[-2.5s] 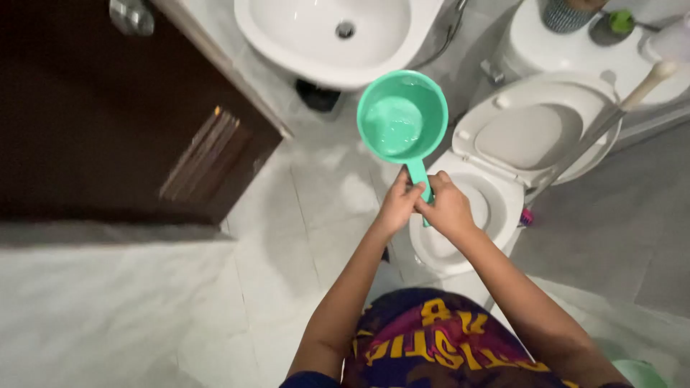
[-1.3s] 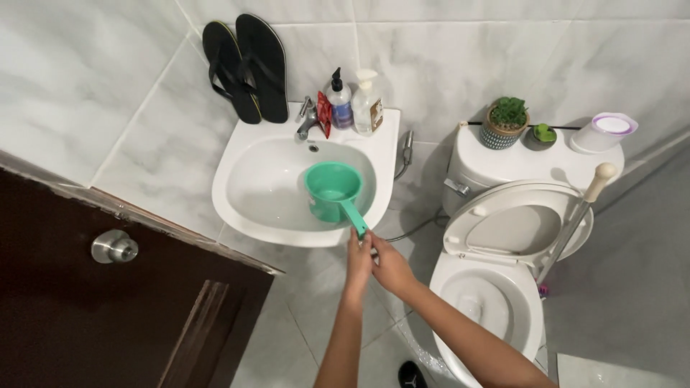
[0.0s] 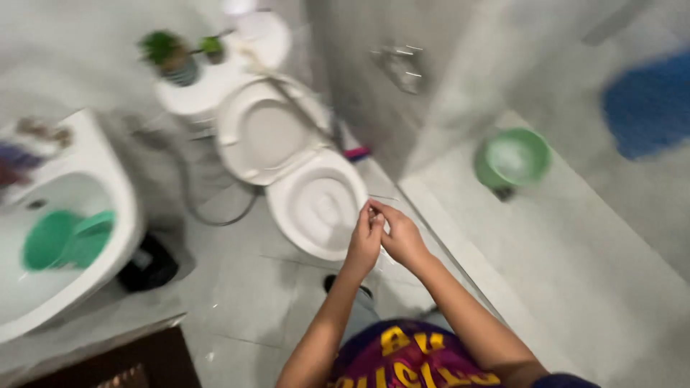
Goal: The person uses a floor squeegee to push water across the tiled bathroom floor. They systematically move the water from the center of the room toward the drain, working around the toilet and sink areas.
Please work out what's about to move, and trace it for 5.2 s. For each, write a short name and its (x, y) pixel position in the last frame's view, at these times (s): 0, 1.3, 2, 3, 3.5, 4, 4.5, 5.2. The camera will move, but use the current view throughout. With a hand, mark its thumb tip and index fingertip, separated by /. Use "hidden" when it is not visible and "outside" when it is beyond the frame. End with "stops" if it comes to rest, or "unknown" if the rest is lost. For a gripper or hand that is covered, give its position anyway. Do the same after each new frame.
left hand: (383, 217)/(371, 202) (579, 201)/(581, 192) (542, 178)/(533, 161) (567, 232)/(548, 210) (615, 253)/(602, 228) (524, 220)/(506, 198) (395, 150)/(387, 143) (275, 66)/(267, 70)
right hand: (376, 224)/(371, 203) (575, 208)/(585, 169) (542, 183)/(541, 150) (556, 242)/(559, 202) (598, 259)/(611, 222) (519, 230)/(514, 190) (397, 157)/(382, 128) (320, 109)/(313, 95)

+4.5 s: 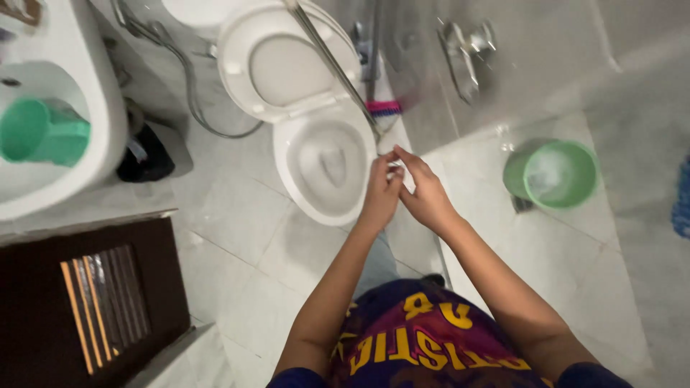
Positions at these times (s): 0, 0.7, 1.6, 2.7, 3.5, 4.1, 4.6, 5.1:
long-handled cream and metal floor squeegee: (336, 71) (344, 89) (406, 234) (390, 270) (377, 284) (345, 269) (353, 343) (328, 256)
left hand: (403, 170)/(398, 154) outside (448, 288)/(461, 269) (418, 278)/(403, 266) (405, 300)/(397, 285) (380, 276)/(370, 259) (374, 361)/(376, 351) (367, 281)/(361, 277)
right hand: (399, 184)/(395, 146) (335, 87)/(334, 63) (427, 239)/(420, 247) (436, 316)/(436, 298) (432, 336)/(427, 322) (391, 313)/(390, 297) outside (375, 325)/(374, 332)

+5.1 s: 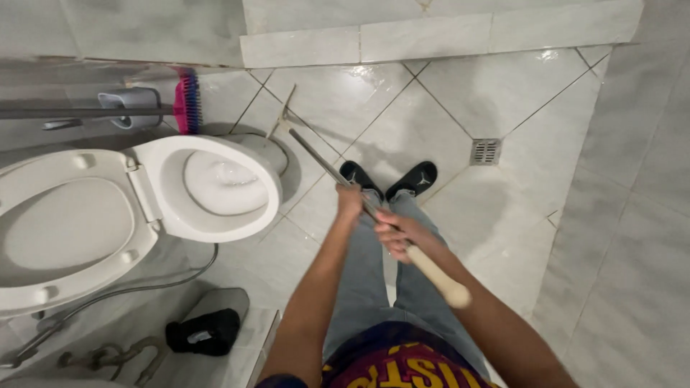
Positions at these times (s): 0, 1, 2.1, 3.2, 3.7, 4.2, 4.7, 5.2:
long-handled cream and metal floor squeegee: (358, 196) (359, 202) (382, 206) (382, 207) (444, 223) (478, 226) (373, 190) (422, 201)
left hand: (361, 184)/(359, 189) (344, 187)/(346, 185) (370, 187)/(355, 187) (365, 190)/(358, 186) (429, 200)/(416, 193) (467, 205)/(446, 204) (363, 170)/(345, 168) (418, 177)/(391, 171)
right hand: (381, 214)/(386, 222) (389, 212)/(397, 231) (408, 220)/(419, 243) (421, 230)/(418, 237) (498, 252)/(496, 269) (570, 289)/(561, 280) (436, 231)/(429, 240) (502, 266)/(494, 270)

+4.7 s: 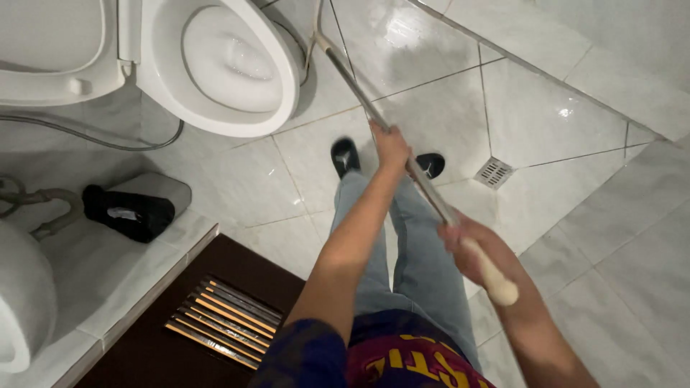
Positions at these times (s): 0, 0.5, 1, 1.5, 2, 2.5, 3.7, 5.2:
long-handled cream and metal floor squeegee: (401, 156) (448, 192) (381, 153) (480, 246) (406, 186) (509, 276) (491, 276) (384, 211)
left hand: (392, 130)/(372, 118) (448, 166)/(422, 146) (378, 129)/(353, 109) (481, 226)/(463, 195) (401, 159)/(380, 147) (510, 257)/(493, 228) (495, 282)/(483, 249) (378, 234)/(381, 202)
right hand: (460, 229)/(448, 235) (505, 291)/(496, 292) (419, 220)/(423, 233) (517, 348)/(519, 362) (443, 258)/(430, 250) (531, 366)/(535, 377) (487, 334)/(498, 302) (366, 262)/(378, 249)

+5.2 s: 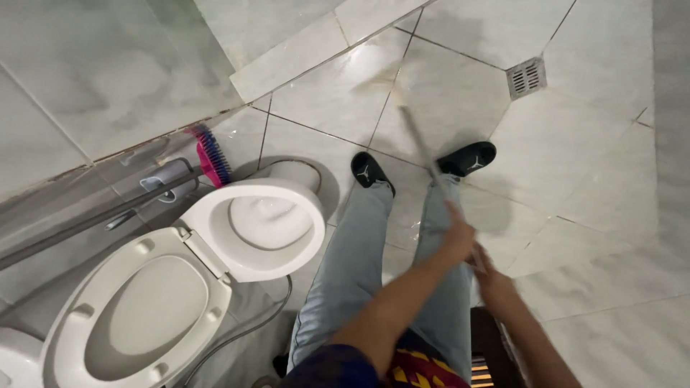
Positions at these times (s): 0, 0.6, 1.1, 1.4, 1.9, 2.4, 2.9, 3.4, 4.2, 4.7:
long-handled cream and metal floor squeegee: (453, 210) (403, 201) (555, 212) (461, 204) (603, 203) (453, 193) (591, 179) (509, 177) (465, 173) (562, 169)
left hand: (470, 229)/(446, 203) (418, 206)/(385, 189) (586, 234)/(544, 197) (465, 200)/(430, 182) (620, 202)/(557, 186) (439, 181)/(403, 187) (611, 170)/(543, 166) (506, 163)/(454, 167) (472, 163)/(438, 170) (545, 157)/(567, 165)
right hand: (475, 267)/(478, 246) (436, 240)/(430, 216) (586, 275)/(588, 251) (503, 230)/(493, 216) (668, 251)/(655, 223) (483, 206)/(463, 192) (662, 212)/(658, 189) (535, 192)/(518, 176) (493, 189)/(486, 183) (601, 198)/(592, 184)

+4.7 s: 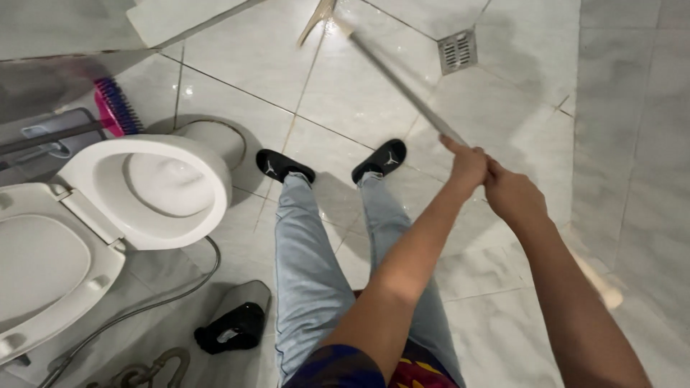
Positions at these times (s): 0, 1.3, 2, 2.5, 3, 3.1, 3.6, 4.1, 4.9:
long-handled cream and metal floor squeegee: (461, 147) (559, 213) (517, 211) (423, 175) (544, 215) (548, 218) (390, 219) (430, 210) (313, 286)
left hand: (448, 133)/(473, 144) (575, 216)/(550, 212) (498, 202)/(511, 201) (430, 169)/(410, 167) (560, 214)/(529, 208) (567, 225)/(518, 204) (416, 220)/(395, 213) (436, 204)/(459, 197) (328, 268)/(312, 266)
right hand: (487, 178)/(486, 164) (586, 244)/(595, 237) (551, 246)/(542, 224) (460, 200)/(456, 196) (574, 250)/(574, 234) (572, 257)/(580, 242) (446, 262)/(432, 237) (469, 259)/(461, 230) (342, 342)/(335, 309)

